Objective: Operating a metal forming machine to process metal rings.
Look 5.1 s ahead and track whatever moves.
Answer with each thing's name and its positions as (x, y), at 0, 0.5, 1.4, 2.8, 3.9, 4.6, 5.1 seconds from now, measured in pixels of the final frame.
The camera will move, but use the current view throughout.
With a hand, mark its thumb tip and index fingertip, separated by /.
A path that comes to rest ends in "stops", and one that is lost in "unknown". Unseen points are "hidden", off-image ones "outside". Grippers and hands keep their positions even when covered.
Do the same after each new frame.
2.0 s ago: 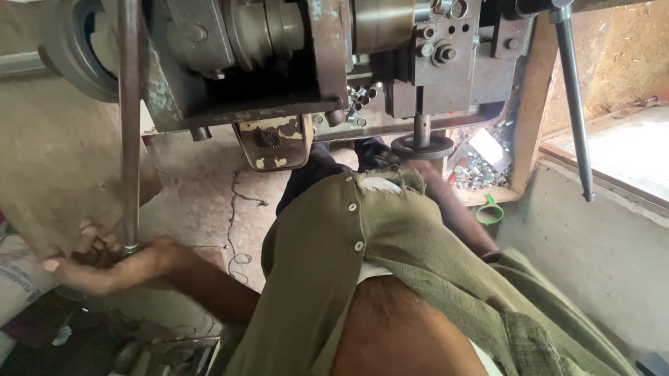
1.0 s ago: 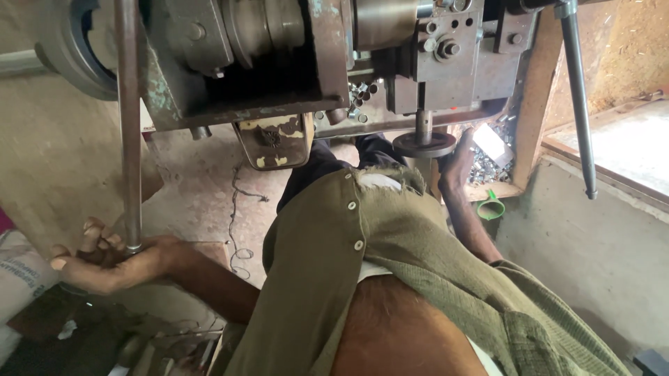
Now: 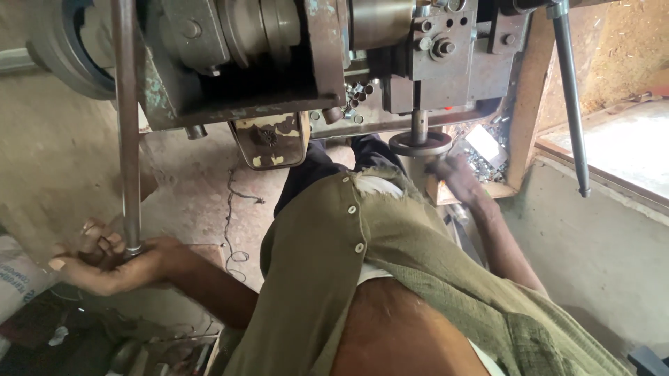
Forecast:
long steel lever: (129, 125) (124, 126) (130, 129) (148, 129) (135, 125) (130, 126) (146, 129)
left hand: (98, 233)/(64, 263) (100, 234)/(57, 269) (94, 255)/(52, 261) (109, 245)/(89, 258) (103, 253)/(63, 261) (90, 259)/(53, 261) (110, 235)/(77, 264)
right hand: (432, 161)/(425, 165) (409, 154)/(400, 152) (472, 137)/(437, 142) (407, 154)/(404, 145) (474, 132)/(439, 143) (398, 153)/(400, 151) (408, 157)/(398, 145)

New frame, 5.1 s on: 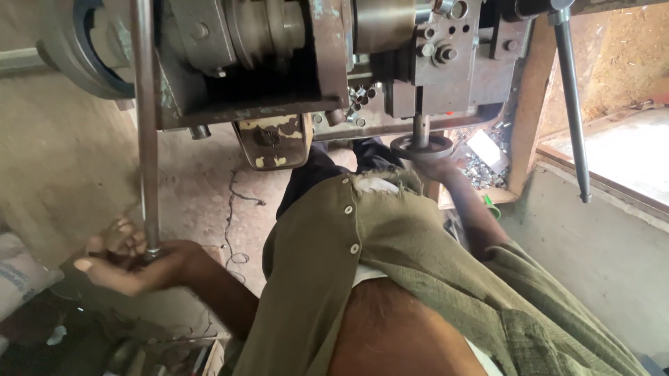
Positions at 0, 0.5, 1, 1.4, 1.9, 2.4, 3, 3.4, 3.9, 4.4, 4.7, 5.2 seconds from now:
long steel lever: (147, 127) (133, 124) (136, 125) (136, 126) (130, 125) (141, 123) (129, 125) (133, 125) (132, 125) (131, 125) (136, 129) (130, 127)
left hand: (109, 233)/(75, 261) (91, 259)/(54, 253) (94, 264)/(60, 253) (69, 273)/(71, 238) (65, 269)/(72, 232) (114, 227)/(80, 264) (103, 247)/(58, 264) (85, 276)/(68, 242) (88, 275)/(69, 242) (70, 272)/(75, 234) (104, 243)/(63, 265) (95, 260)/(45, 260)
right hand: (408, 160)/(399, 148) (433, 160)/(425, 160) (469, 140)/(439, 145) (476, 139)/(439, 144) (396, 154)/(396, 160) (407, 156)/(402, 152) (424, 157)/(419, 147) (469, 140)/(436, 142) (477, 135)/(438, 142) (398, 152)/(399, 148) (430, 170)/(420, 169) (405, 164)/(398, 154)

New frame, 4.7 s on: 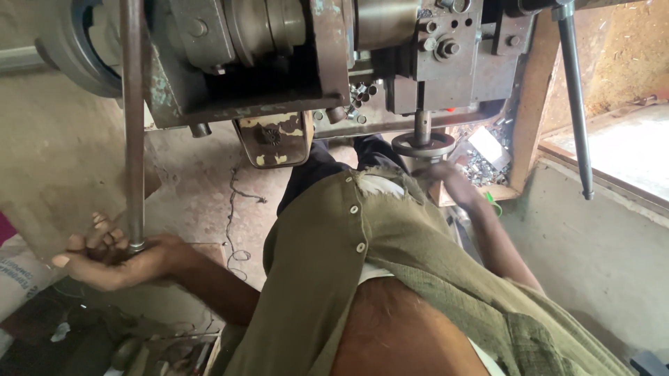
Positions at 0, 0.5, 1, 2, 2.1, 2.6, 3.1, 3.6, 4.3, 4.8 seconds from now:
left hand: (102, 239)/(61, 260) (94, 256)/(44, 255) (93, 269)/(52, 243) (86, 264)/(64, 237) (85, 263)/(67, 237) (107, 230)/(69, 255) (101, 248)/(53, 257) (106, 251)/(59, 255) (96, 273)/(62, 245) (104, 241)/(60, 262)
right hand: (429, 167)/(420, 166) (405, 161)/(398, 151) (419, 154)/(412, 149) (462, 137)/(433, 144) (421, 144)/(414, 142) (402, 163)/(400, 150) (412, 165)/(400, 160) (453, 142)/(435, 145) (475, 135)/(437, 139) (434, 157)/(424, 159)

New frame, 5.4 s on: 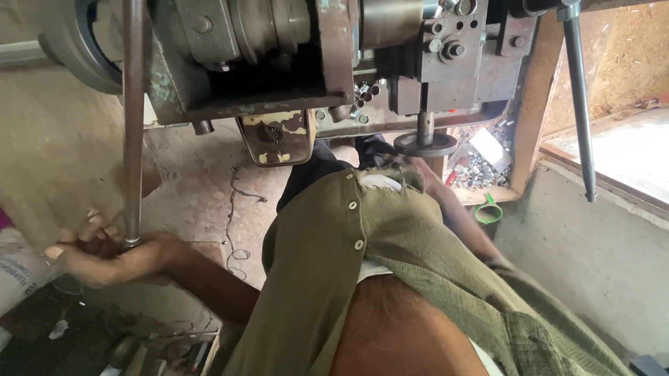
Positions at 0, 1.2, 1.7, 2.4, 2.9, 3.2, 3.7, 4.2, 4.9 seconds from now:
left hand: (101, 244)/(55, 254) (115, 262)/(62, 249) (106, 241)/(63, 247) (101, 245)/(56, 246) (100, 250)/(61, 244) (96, 264)/(74, 232) (75, 268)/(80, 222) (97, 218)/(58, 242) (103, 237)/(60, 253)
right hand: (398, 180)/(396, 153) (482, 129)/(442, 137) (412, 147)/(413, 151) (415, 160)/(410, 154) (415, 156)/(407, 155) (482, 134)/(445, 137) (482, 129)/(442, 135) (412, 144)/(414, 143) (401, 165)/(397, 148)

